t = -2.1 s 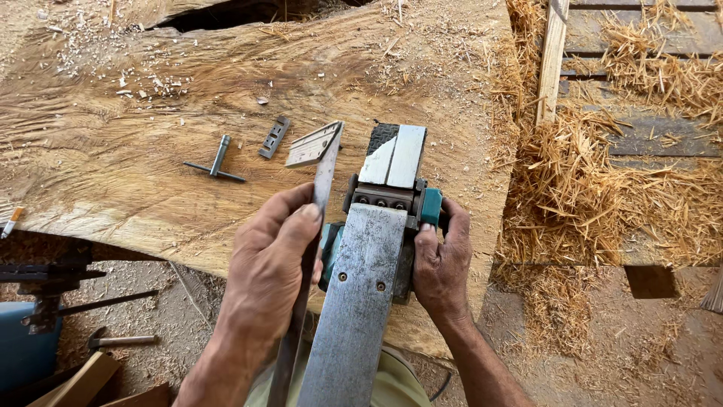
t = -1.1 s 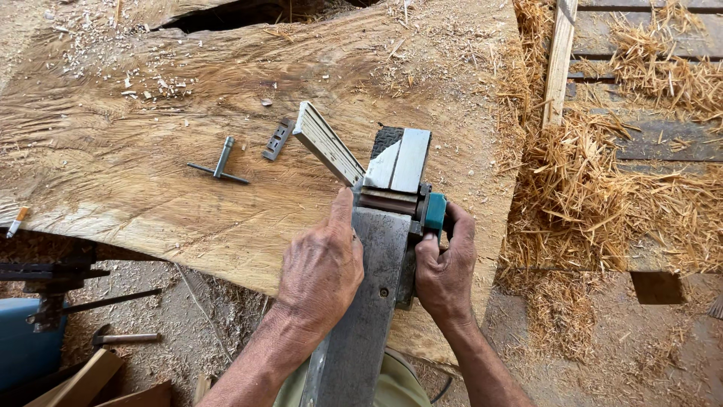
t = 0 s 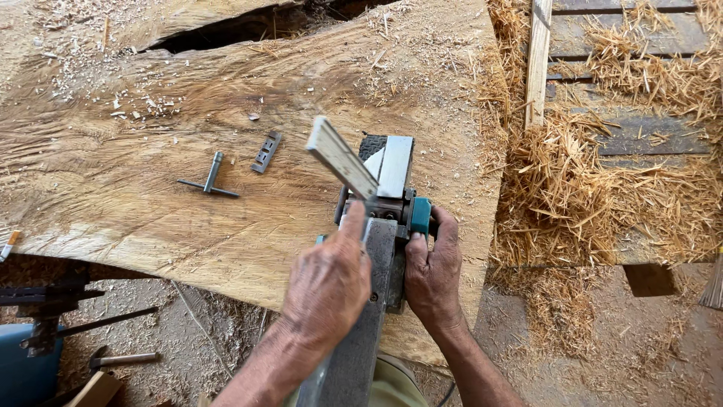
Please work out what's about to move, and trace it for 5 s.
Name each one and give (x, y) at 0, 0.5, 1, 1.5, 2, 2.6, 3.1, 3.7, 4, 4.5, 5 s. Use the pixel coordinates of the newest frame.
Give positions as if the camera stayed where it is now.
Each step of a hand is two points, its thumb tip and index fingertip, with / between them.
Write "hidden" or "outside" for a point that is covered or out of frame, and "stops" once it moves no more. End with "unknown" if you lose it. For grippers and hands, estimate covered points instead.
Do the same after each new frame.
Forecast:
metal try square: (343, 159) (374, 166) (373, 166) (374, 166) (375, 165) (375, 165) (276, 206) (297, 203) stops
T-handle socket wrench: (211, 179) (211, 179) (211, 179) (211, 179) (211, 179) (211, 179) (211, 179) (211, 179) (214, 181) (210, 164) (333, 163)
teal electric hand planer: (381, 256) (365, 232) (358, 232) (356, 233) (356, 232) (358, 231) (385, 264) (407, 278) (394, 284) (379, 288) (364, 278)
left hand: (361, 255)/(350, 197) (381, 266)/(374, 209) (385, 270)/(375, 210) (382, 270)/(375, 211) (382, 266)/(375, 210) (385, 261)/(376, 207) (292, 278)/(295, 246) (221, 215)/(238, 197) (224, 214)/(230, 204) (189, 199)/(202, 200) (357, 206)/(342, 235)
right hand: (423, 237)/(431, 210) (418, 236)/(427, 209) (419, 240)/(430, 208) (420, 235)/(428, 208) (420, 240)/(429, 208) (424, 235)/(431, 207) (441, 247)/(450, 219) (459, 259)/(466, 232) (447, 271)/(456, 234) (438, 273)/(448, 242) (399, 229)/(414, 208)

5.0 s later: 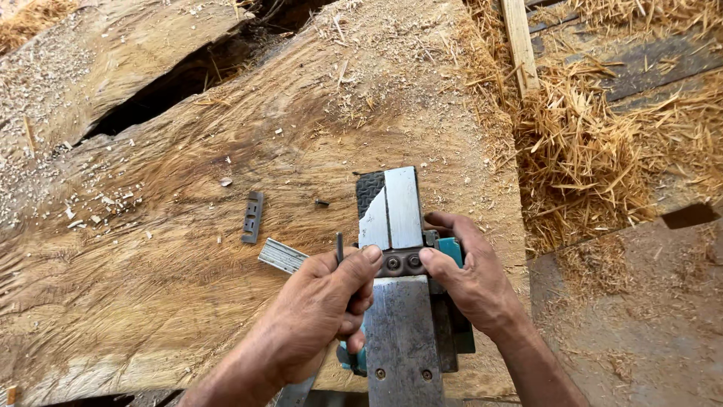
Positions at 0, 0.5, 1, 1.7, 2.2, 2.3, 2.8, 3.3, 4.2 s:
T-handle socket wrench: (340, 258) (384, 237) (415, 235) (437, 244) (436, 230) (440, 232) (445, 230) (373, 243) (393, 274)
left hand: (370, 250)/(364, 288) (378, 239)/(373, 279) (383, 232)/(392, 275) (412, 256)/(385, 304) (395, 226)/(399, 274) (400, 224)/(405, 274) (406, 232)/(391, 280) (349, 237)/(352, 283) (345, 263)/(357, 309)
right hand: (423, 254)/(429, 217) (414, 259)/(420, 220) (409, 262)/(416, 222) (404, 260)/(415, 223) (407, 259)/(413, 219) (408, 261)/(414, 219) (409, 259)/(414, 222) (414, 264)/(417, 221) (414, 267)/(416, 220)

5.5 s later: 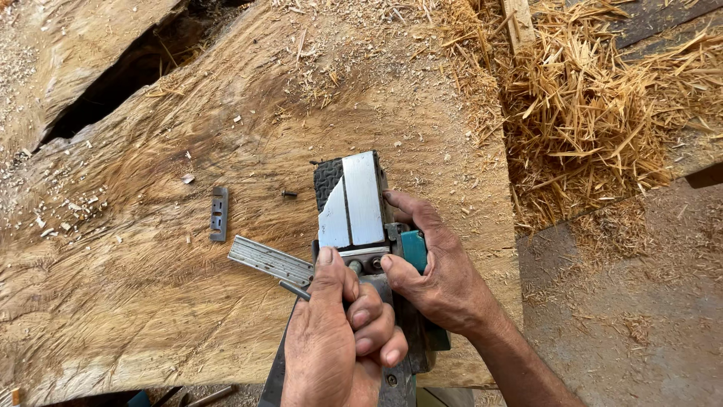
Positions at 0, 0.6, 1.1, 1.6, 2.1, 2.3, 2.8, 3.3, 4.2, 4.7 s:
T-handle socket wrench: (345, 279) (345, 301) (361, 303) (324, 289) (336, 280) (336, 280) (301, 304) (343, 302) (359, 275) (361, 293)
teal electric hand planer: (386, 301) (386, 295) (390, 302) (395, 303) (384, 307) (384, 306) (387, 306) (384, 302) (383, 290) (389, 277)
left hand: (317, 246)/(350, 288) (398, 306)/(355, 324) (410, 338)/(353, 342) (370, 253)/(344, 313) (295, 241)/(323, 306) (285, 248)/(323, 296) (333, 250)/(341, 309) (389, 327)/(337, 338) (328, 238)/(347, 301) (337, 235)/(371, 287)
right hand: (383, 258)/(388, 196) (384, 268)/(388, 194) (394, 274)/(398, 206) (397, 262)/(403, 192) (395, 260)/(403, 195) (391, 259)/(399, 191) (389, 264)/(399, 196) (396, 271)/(402, 200) (391, 253)/(391, 193) (388, 253)/(383, 190)

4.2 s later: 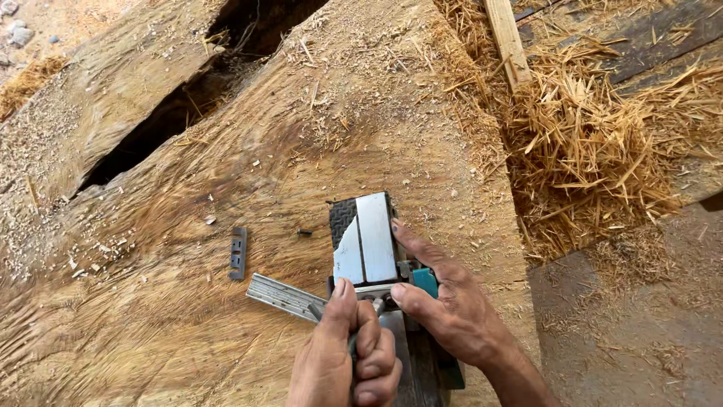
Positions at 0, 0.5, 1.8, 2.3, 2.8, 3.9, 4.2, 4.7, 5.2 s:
T-handle socket wrench: (369, 317) (371, 335) (383, 335) (393, 315) (342, 328) (370, 325) (371, 317) (346, 320) (346, 331)
teal electric hand planer: (393, 330) (399, 318) (375, 307) (373, 296) (391, 332) (396, 331) (388, 311) (393, 350) (400, 346)
left hand: (338, 280)/(357, 343) (346, 276)/(381, 328) (419, 380)/(382, 391) (428, 363)/(390, 366) (332, 269)/(347, 331) (416, 353)/(373, 375) (415, 322)/(393, 366) (310, 286)/(335, 351) (296, 299)/(344, 345)

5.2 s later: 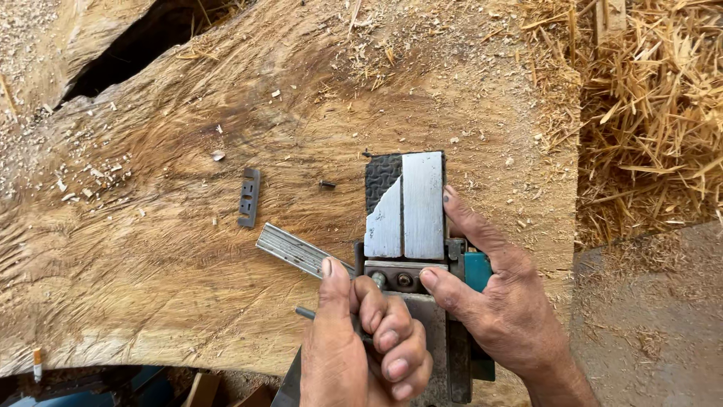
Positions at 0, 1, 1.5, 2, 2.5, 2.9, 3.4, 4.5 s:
T-handle socket wrench: (367, 300) (369, 289) (394, 294) (342, 299) (388, 293) (393, 290) (391, 292) (375, 302)
teal electric hand planer: (425, 322) (422, 318) (425, 311) (422, 314) (422, 346) (427, 341) (417, 317) (397, 268)
left hand: (313, 257)/(365, 315) (325, 249)/(358, 314) (367, 252)/(389, 323) (382, 254)/(384, 329) (436, 302)/(412, 351) (444, 314)/(418, 349) (369, 246)/(382, 328) (455, 283)/(452, 319)
right hand: (427, 276)/(442, 200) (427, 273)/(440, 200) (426, 274)/(441, 201) (422, 274)/(438, 201) (415, 273)/(432, 200) (430, 264)/(437, 196) (432, 258)/(435, 192) (431, 256)/(437, 196)

